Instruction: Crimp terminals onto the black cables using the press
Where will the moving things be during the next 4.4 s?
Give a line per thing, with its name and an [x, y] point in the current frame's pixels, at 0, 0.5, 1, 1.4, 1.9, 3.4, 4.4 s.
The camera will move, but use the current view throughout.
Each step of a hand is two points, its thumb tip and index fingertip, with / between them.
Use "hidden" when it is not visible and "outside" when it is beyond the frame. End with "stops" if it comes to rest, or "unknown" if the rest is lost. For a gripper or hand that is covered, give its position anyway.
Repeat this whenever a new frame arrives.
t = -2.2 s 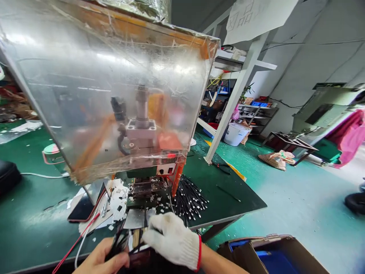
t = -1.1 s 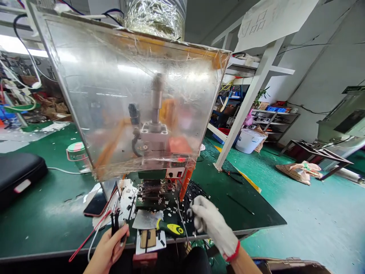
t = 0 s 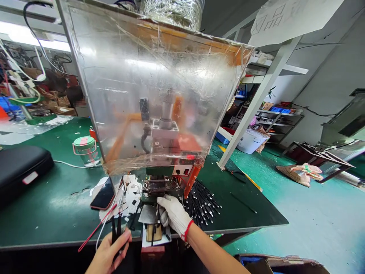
bundle of black cables: [116, 233] [128, 226] [137, 221] [144, 217] [109, 228] hidden [110, 233]
short black cable: [158, 213] [156, 247] hidden hidden hidden hidden hidden
short black cable: hidden hidden hidden [214, 183] [161, 216] hidden hidden
right hand: [158, 198]/[159, 204] [164, 239]/[170, 250] [211, 196]/[209, 196] [215, 189]/[212, 188] [159, 204]/[160, 209] [206, 196]/[205, 200] [158, 203]/[157, 211]

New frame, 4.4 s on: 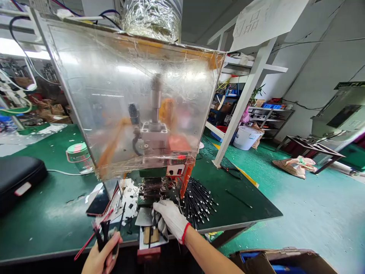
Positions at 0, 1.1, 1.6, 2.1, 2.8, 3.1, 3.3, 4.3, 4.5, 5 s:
bundle of black cables: [104, 237] hidden [128, 221] [144, 212] [112, 235] [112, 236] [113, 236] [100, 235] [132, 222] [144, 214]
short black cable: [155, 217] [152, 244] hidden hidden hidden hidden hidden hidden hidden hidden
right hand: [153, 205]/[152, 213] [155, 235]/[160, 244] [189, 202]/[193, 205] [192, 197]/[191, 201] [152, 204]/[154, 211] [152, 198]/[152, 207] [153, 198]/[152, 206] [211, 193]/[206, 191] [194, 221]/[189, 219] [177, 209]/[173, 214]

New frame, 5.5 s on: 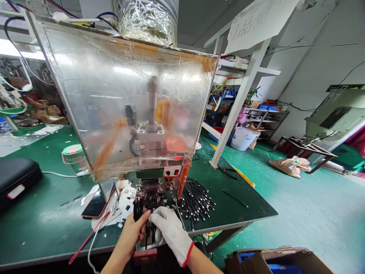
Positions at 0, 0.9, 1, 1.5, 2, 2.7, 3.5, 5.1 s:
bundle of black cables: [139, 211] [98, 240] [100, 240] [124, 246] [95, 226] [134, 219] [100, 234] [127, 235]
short black cable: [153, 228] [151, 216] [151, 216] [146, 246] hidden hidden hidden hidden
short black cable: hidden hidden hidden hidden hidden hidden [192, 214] [150, 233]
left hand: [152, 208]/[147, 224] [115, 237]/[121, 232] [118, 239]/[123, 237] [140, 252]/[133, 265] [111, 231]/[108, 237] [148, 215]/[147, 226] [119, 226]/[121, 231] [140, 236]/[139, 246]
right hand: [151, 217]/[151, 222] [151, 202]/[151, 209] [150, 202]/[151, 209] [146, 249]/[150, 246] [204, 201]/[200, 204] [198, 197]/[195, 197] [188, 205]/[189, 210] [164, 208]/[168, 215]

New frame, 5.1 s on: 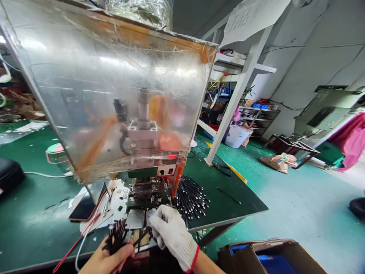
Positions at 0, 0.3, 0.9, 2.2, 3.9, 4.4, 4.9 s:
bundle of black cables: [117, 239] [104, 234] [130, 222] [97, 241] [101, 230] [134, 218] [108, 236]
left hand: [131, 240]/[131, 249] [120, 232]/[119, 236] [141, 218]/[142, 231] [114, 234]/[117, 247] [123, 225]/[122, 229] [145, 217]/[140, 235] [123, 232]/[121, 250]
right hand: [157, 209]/[162, 216] [199, 187]/[197, 192] [190, 191]/[189, 194] [145, 203]/[146, 209] [205, 187]/[203, 188] [189, 190]/[191, 194] [191, 196]/[192, 201]

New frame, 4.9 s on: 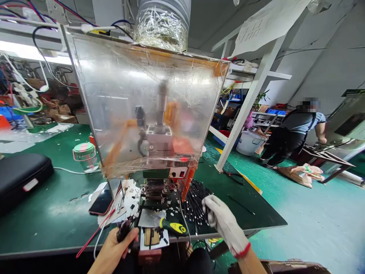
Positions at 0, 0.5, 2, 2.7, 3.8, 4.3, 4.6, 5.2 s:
bundle of black cables: [125, 229] [110, 234] hidden [119, 222] [111, 233] [133, 235] [139, 227] [150, 212]
short black cable: [206, 211] [158, 219] hidden hidden hidden hidden hidden hidden
short black cable: hidden hidden hidden [198, 212] [157, 215] [153, 228] hidden hidden
left hand: [139, 227]/[135, 244] [127, 229]/[127, 243] unknown
right hand: [202, 200]/[203, 205] [156, 206]/[157, 213] [211, 198]/[207, 198] [195, 204]/[194, 208] [157, 203]/[157, 209] [158, 214]/[159, 220] [215, 190]/[215, 196] [205, 200]/[204, 198]

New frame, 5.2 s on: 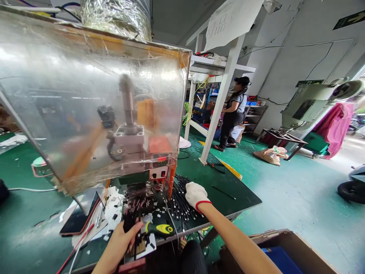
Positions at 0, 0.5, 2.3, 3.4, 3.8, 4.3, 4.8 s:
bundle of black cables: [131, 221] [96, 245] [86, 248] [87, 246] [85, 251] [105, 245] hidden
short black cable: hidden hidden hidden [143, 228] [141, 225] [126, 232] hidden
left hand: [143, 219]/[134, 240] [112, 235]/[117, 247] [104, 244]/[107, 243] [108, 235]/[110, 244] [103, 239]/[104, 240] [120, 241]/[121, 241] unknown
right hand: [190, 195]/[189, 193] [156, 218]/[157, 223] [199, 186]/[196, 186] [140, 214]/[142, 222] [139, 210]/[140, 217] [134, 218]/[136, 218] [192, 185]/[189, 185]

